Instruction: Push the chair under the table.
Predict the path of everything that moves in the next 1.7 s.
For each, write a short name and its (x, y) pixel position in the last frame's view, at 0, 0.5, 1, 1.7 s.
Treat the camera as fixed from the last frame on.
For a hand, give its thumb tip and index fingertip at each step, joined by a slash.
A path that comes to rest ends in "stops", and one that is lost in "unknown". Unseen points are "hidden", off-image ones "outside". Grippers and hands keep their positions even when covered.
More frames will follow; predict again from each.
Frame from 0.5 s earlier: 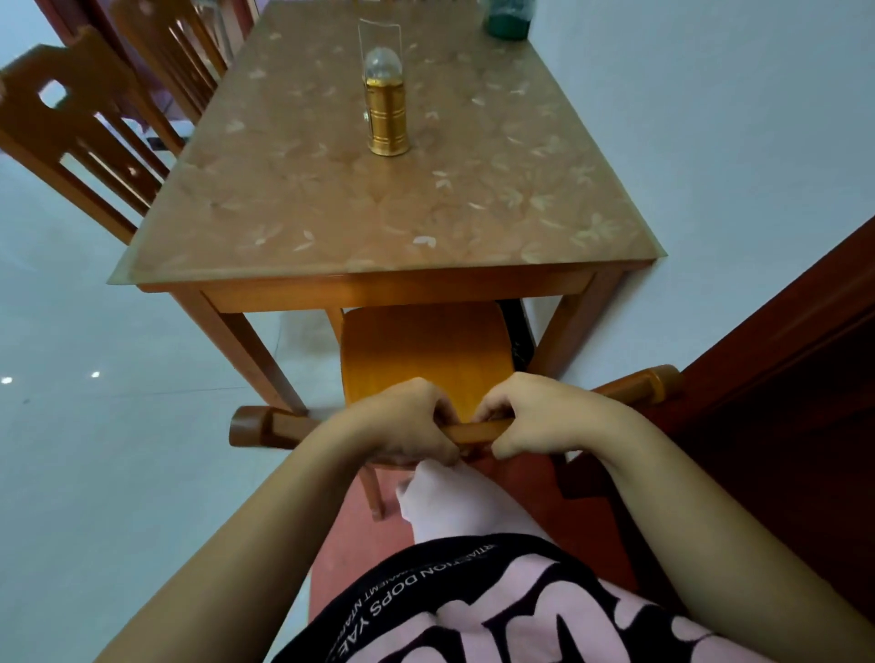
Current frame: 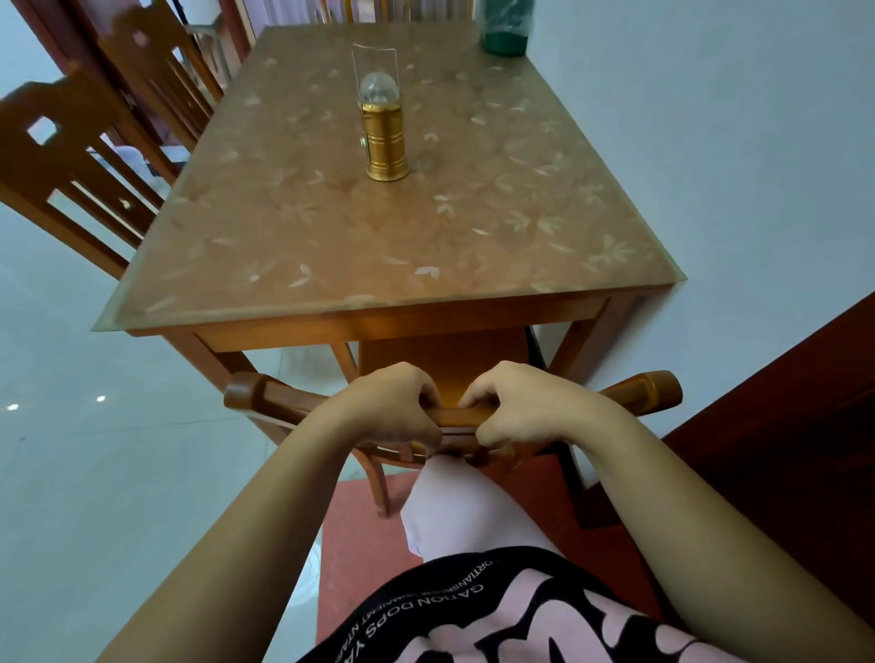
wooden dining chair: (454, 417) (457, 391) stops
left hand: (444, 439)/(446, 423) (449, 409)/(454, 398) (450, 402)/(453, 385) (458, 399)/(454, 387)
right hand: (481, 440)/(454, 426) (491, 405)/(458, 392) (487, 398)/(463, 385) (473, 394)/(465, 383)

